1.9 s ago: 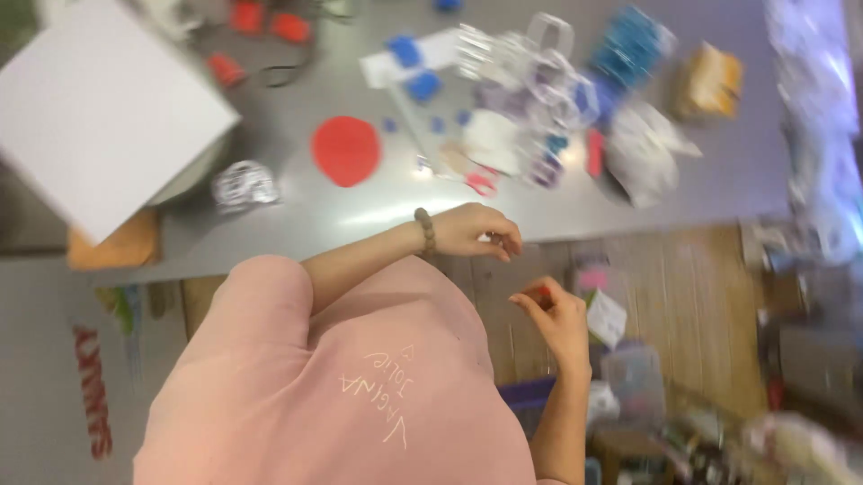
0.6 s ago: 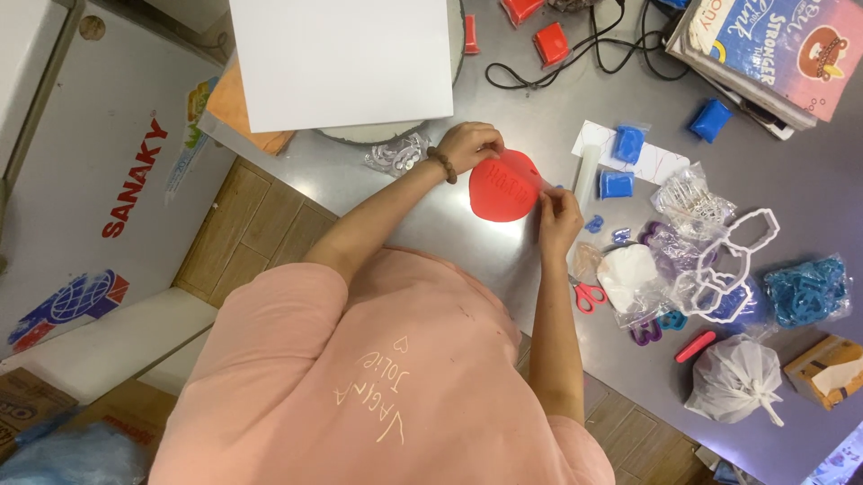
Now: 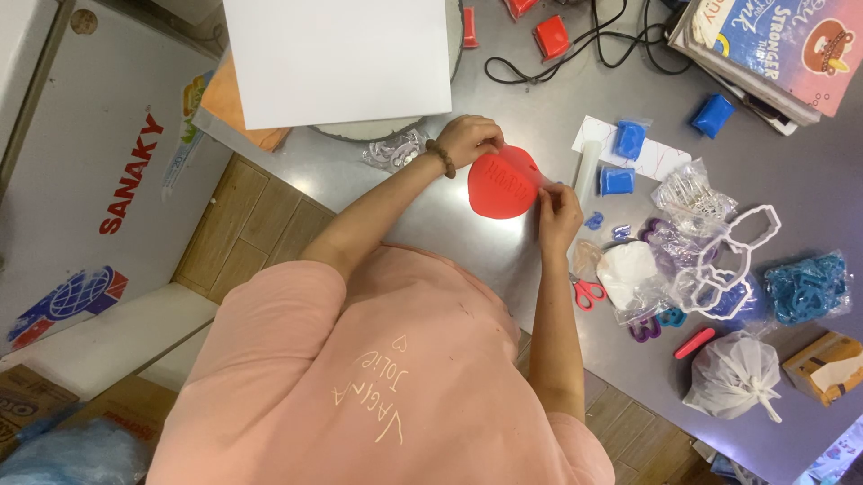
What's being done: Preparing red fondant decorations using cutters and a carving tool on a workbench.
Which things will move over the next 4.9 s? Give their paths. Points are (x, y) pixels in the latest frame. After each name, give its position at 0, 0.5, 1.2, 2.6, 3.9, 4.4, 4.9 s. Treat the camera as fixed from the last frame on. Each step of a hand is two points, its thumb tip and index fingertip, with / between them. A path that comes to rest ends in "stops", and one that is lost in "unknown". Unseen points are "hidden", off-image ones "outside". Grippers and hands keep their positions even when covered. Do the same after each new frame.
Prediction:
thin metal cutting blade: (522, 168) (523, 168) (522, 174) (512, 185) (511, 192) (511, 190) (526, 189)
left hand: (495, 149)/(495, 144) (495, 150)/(494, 146) (495, 153)/(492, 149) (489, 174)/(483, 169) (484, 173)/(481, 171) (483, 173)/(481, 172) (500, 171)/(495, 166)
right hand: (543, 189)/(548, 190) (544, 189)/(549, 190) (544, 193)/(548, 191) (538, 210)/(544, 209) (533, 213)/(539, 211) (531, 213)/(537, 213) (536, 219)/(555, 203)

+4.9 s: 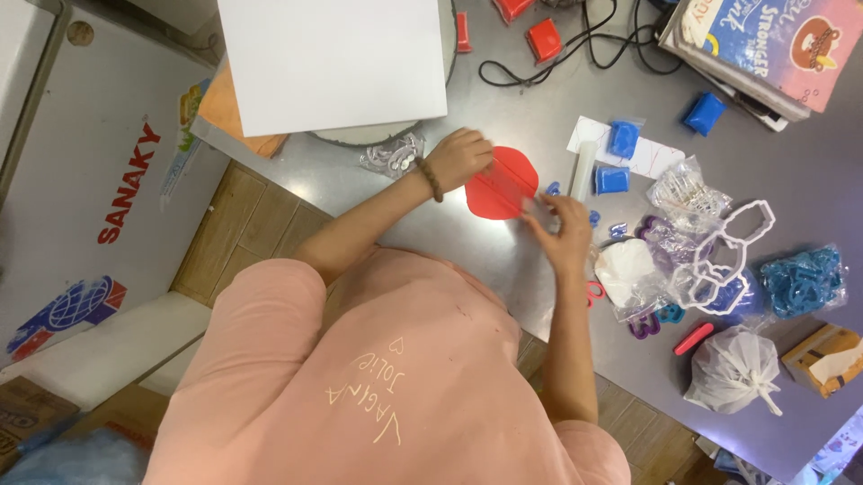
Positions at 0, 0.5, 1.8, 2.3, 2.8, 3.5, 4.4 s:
thin metal cutting blade: (514, 187) (552, 203) (554, 233) (548, 238) (536, 226) (539, 180) (531, 175)
curved red fondant offcut: hidden hidden hidden (501, 199) (464, 254) stops
left hand: (488, 170)/(483, 166) (513, 159)/(520, 141) (480, 184)/(463, 164) (503, 195)/(495, 189) (468, 219)/(479, 199) (451, 204)/(454, 166) (450, 203)/(454, 165)
right hand: (524, 217)/(542, 200) (553, 209)/(553, 215) (562, 248)/(558, 252) (565, 244)/(560, 249) (554, 227)/(551, 231) (528, 195)/(531, 203) (529, 187)/(524, 202)

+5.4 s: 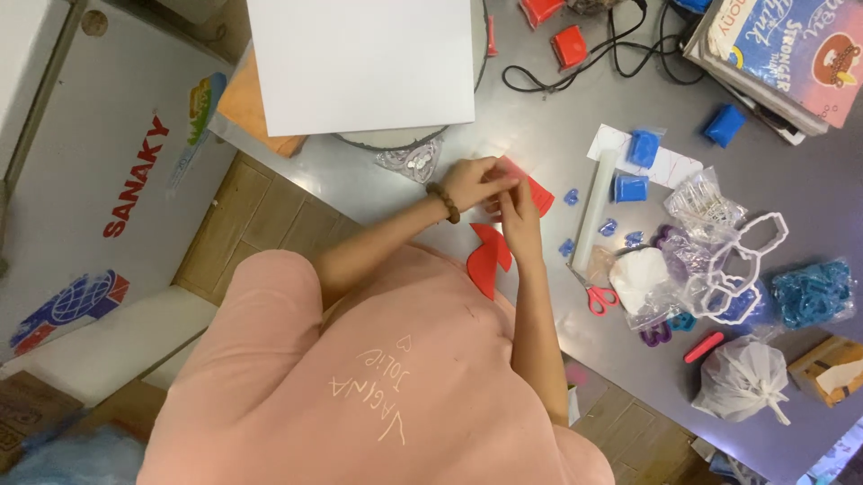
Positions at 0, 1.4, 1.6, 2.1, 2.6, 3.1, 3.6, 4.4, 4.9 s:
thin metal cutting blade: (500, 186) (527, 142) (528, 142) (529, 142) (535, 143) (574, 95) (576, 104) stops
left hand: (512, 183)/(510, 172) (498, 162)/(491, 159) (500, 161)/(494, 159) (494, 161)/(491, 164) (486, 179)/(492, 171) (540, 122)/(541, 99) (500, 156)/(494, 141) (489, 160)/(488, 155) (501, 249)/(509, 223)
right hand: (505, 188)/(501, 186) (536, 256)/(532, 251) (536, 258)/(532, 251) (538, 258)/(532, 251) (537, 257)/(532, 249) (537, 257)/(532, 250) (560, 213)/(568, 201) (556, 217)/(561, 211) (515, 261)/(527, 248)

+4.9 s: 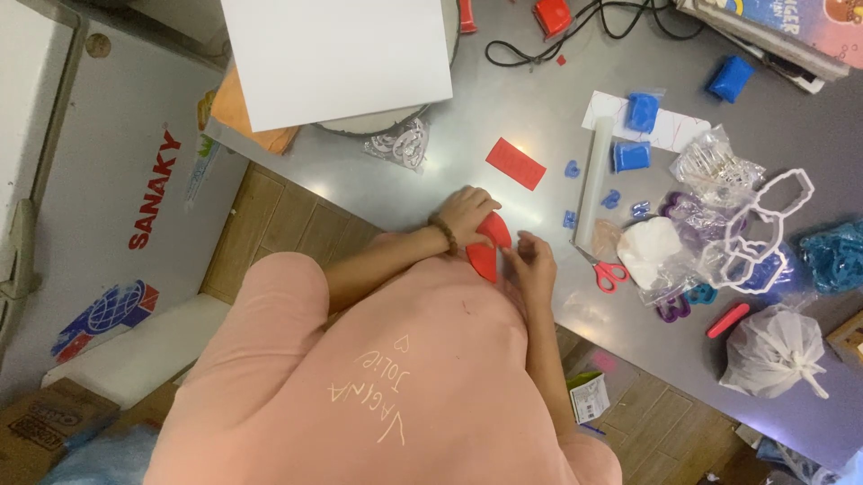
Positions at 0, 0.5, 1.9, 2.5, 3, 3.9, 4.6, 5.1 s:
red fondant scrap lump: (494, 230) (539, 261) (595, 274) (493, 214) (514, 308) (597, 323) (579, 384) (589, 353)
left hand: (491, 238)/(497, 210) (533, 259)/(538, 248) (547, 282)/(554, 222) (520, 212)/(517, 211) (528, 237)/(570, 173) (590, 353)/(661, 319) (579, 395)/(670, 375) (579, 404)/(645, 393)
right hand: (506, 248)/(517, 235) (570, 252)/(543, 226) (629, 243)/(603, 257) (533, 237)/(519, 204) (532, 277)/(545, 231) (630, 297)/(651, 247) (657, 348)/(701, 299) (618, 342)/(658, 313)

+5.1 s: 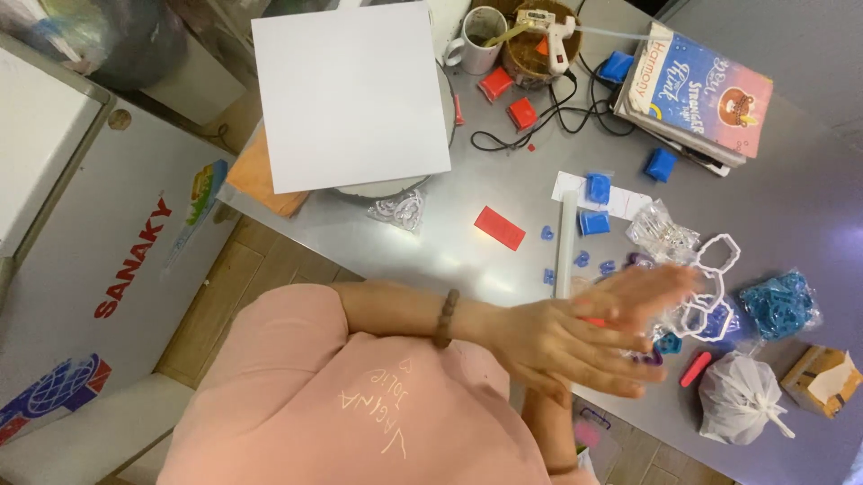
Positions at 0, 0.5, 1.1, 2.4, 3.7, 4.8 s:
red fondant scrap lump: (596, 321) (586, 337) (566, 326) hidden (525, 315) (722, 311)
clear plastic zip bag: hidden hidden hidden hidden (575, 278) (663, 332)
left hand: (591, 371)/(644, 343) (572, 332)/(621, 317) (551, 338)/(587, 317) (565, 390)/(586, 385) (580, 288)/(598, 268) (719, 319)/(721, 319)
right hand: (605, 358)/(636, 327) (578, 282)/(629, 293) (612, 290)/(584, 243) (592, 327)/(575, 286) (548, 311)/(539, 292) (741, 313)/(744, 297)

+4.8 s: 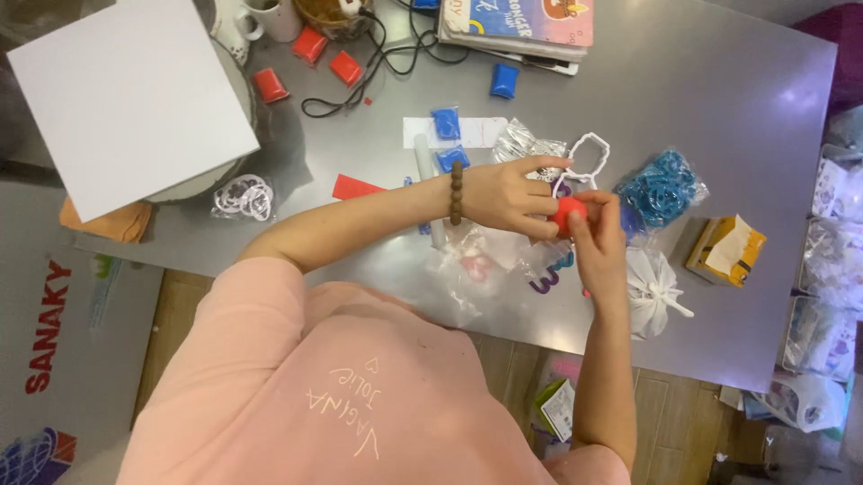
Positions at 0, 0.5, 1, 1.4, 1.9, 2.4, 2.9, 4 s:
red fondant scrap lump: (569, 216) (544, 220) (508, 212) (484, 207) (473, 220) (452, 231) (454, 233) (440, 248)
clear plastic zip bag: (496, 259) (498, 254) (509, 239) (496, 235) (486, 243) (470, 250) (469, 252) (454, 265)
left hand: (549, 226)/(546, 226) (517, 242)/(503, 224) (498, 236)/(485, 210) (468, 204)/(468, 173) (457, 213)/(455, 201) (462, 215)/(455, 205) (458, 224)/(450, 215) (411, 238)/(409, 234)
right hand: (583, 211)/(588, 193) (536, 247)/(557, 205) (523, 235)/(547, 224) (528, 207)/(558, 184) (516, 206)/(548, 190) (492, 205)/(519, 188) (495, 212)/(493, 210) (472, 204)/(476, 208)

